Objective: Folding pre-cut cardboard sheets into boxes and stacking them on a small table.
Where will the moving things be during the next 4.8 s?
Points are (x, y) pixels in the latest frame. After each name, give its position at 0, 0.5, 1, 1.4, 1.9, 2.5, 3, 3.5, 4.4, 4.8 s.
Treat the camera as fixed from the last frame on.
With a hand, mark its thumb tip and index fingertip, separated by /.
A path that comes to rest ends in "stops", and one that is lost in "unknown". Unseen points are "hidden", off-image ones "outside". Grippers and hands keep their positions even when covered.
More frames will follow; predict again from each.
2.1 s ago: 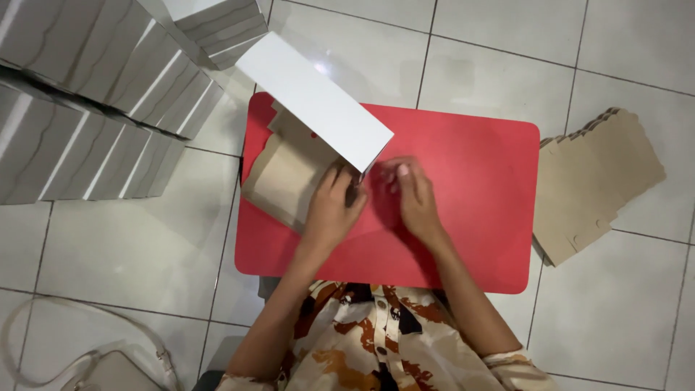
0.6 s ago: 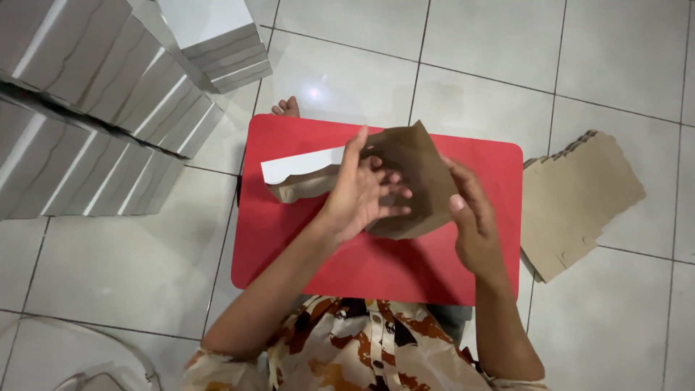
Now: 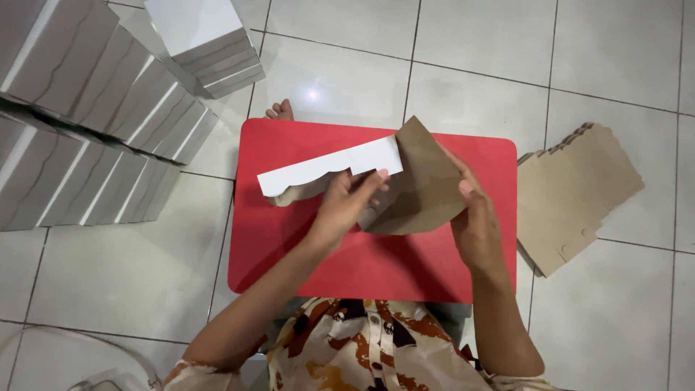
white cardboard box with brown interior: (375, 179) (370, 176) (367, 178) (347, 182) (342, 187) (341, 187) (343, 189) (355, 199) (341, 196) (339, 191)
left hand: (384, 174)/(385, 170) (433, 256)/(423, 200) (371, 184)/(376, 177) (355, 162)/(346, 158) (379, 196)/(377, 180) (349, 186)/(366, 172) (341, 191)/(353, 173) (357, 208)/(370, 194) (380, 212)/(381, 198) (382, 211)/(376, 198)
right hand: (465, 182)/(439, 145) (454, 177)/(433, 141) (422, 181)/(409, 147) (393, 203)/(376, 165) (382, 213)/(405, 175) (402, 195)/(405, 195) (402, 195)/(404, 196) (395, 192)/(392, 182) (374, 216)/(394, 173) (395, 205)/(397, 196)

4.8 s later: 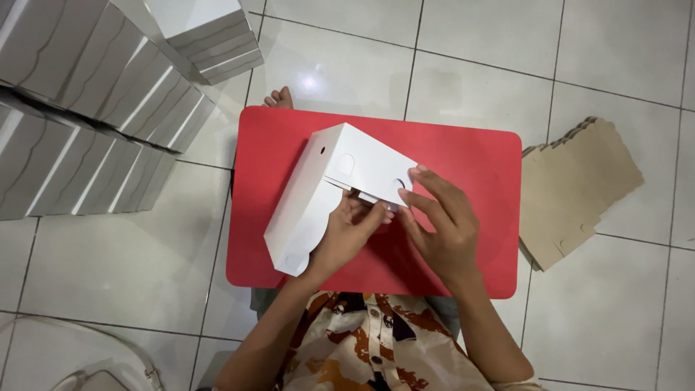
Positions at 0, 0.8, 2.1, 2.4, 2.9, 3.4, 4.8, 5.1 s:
white cardboard box with brown interior: (342, 185) (352, 175) (341, 165) (351, 170) (369, 164) (396, 195) (380, 209) (387, 182)
left hand: (386, 205)/(379, 192) (387, 194)/(378, 166) (384, 190)/(375, 169) (384, 192)/(378, 174) (418, 220)/(391, 164) (384, 245)/(357, 123) (371, 193)/(357, 144) (360, 208)/(349, 143)
right hand: (401, 200)/(403, 191) (403, 185)/(403, 185) (382, 201)/(384, 192) (385, 208)/(398, 177) (415, 196)/(440, 166) (468, 190)/(457, 177) (375, 281)/(383, 202) (387, 239)/(410, 176)

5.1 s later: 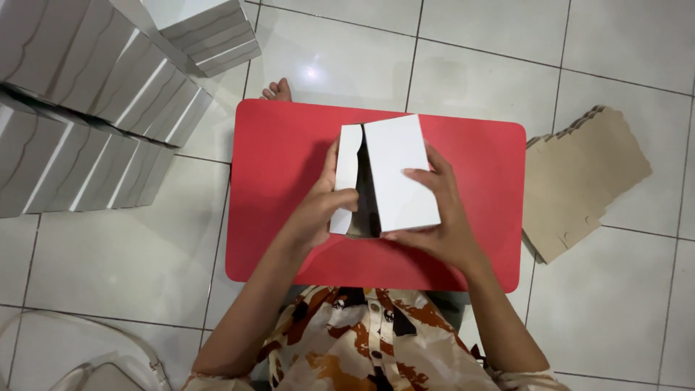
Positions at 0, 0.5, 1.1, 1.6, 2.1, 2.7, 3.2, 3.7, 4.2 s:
white cardboard box with brown interior: (386, 177) (385, 180) (387, 175) (390, 176) (383, 178) (364, 200) (368, 195) outside outside
left hand: (358, 203)/(347, 137) (366, 205)/(350, 130) (369, 207)/(355, 120) (392, 201)/(358, 116) (400, 230)/(407, 148) (348, 230)/(302, 199) (369, 235)/(306, 194) (229, 44)/(180, 3) (186, 4)/(164, 10)
right hand: (385, 235)/(409, 170) (373, 246)/(399, 182) (373, 234)/(401, 174) (395, 258)/(393, 183) (457, 230)/(448, 190) (416, 204)/(420, 169) (415, 191)/(413, 174) outside outside

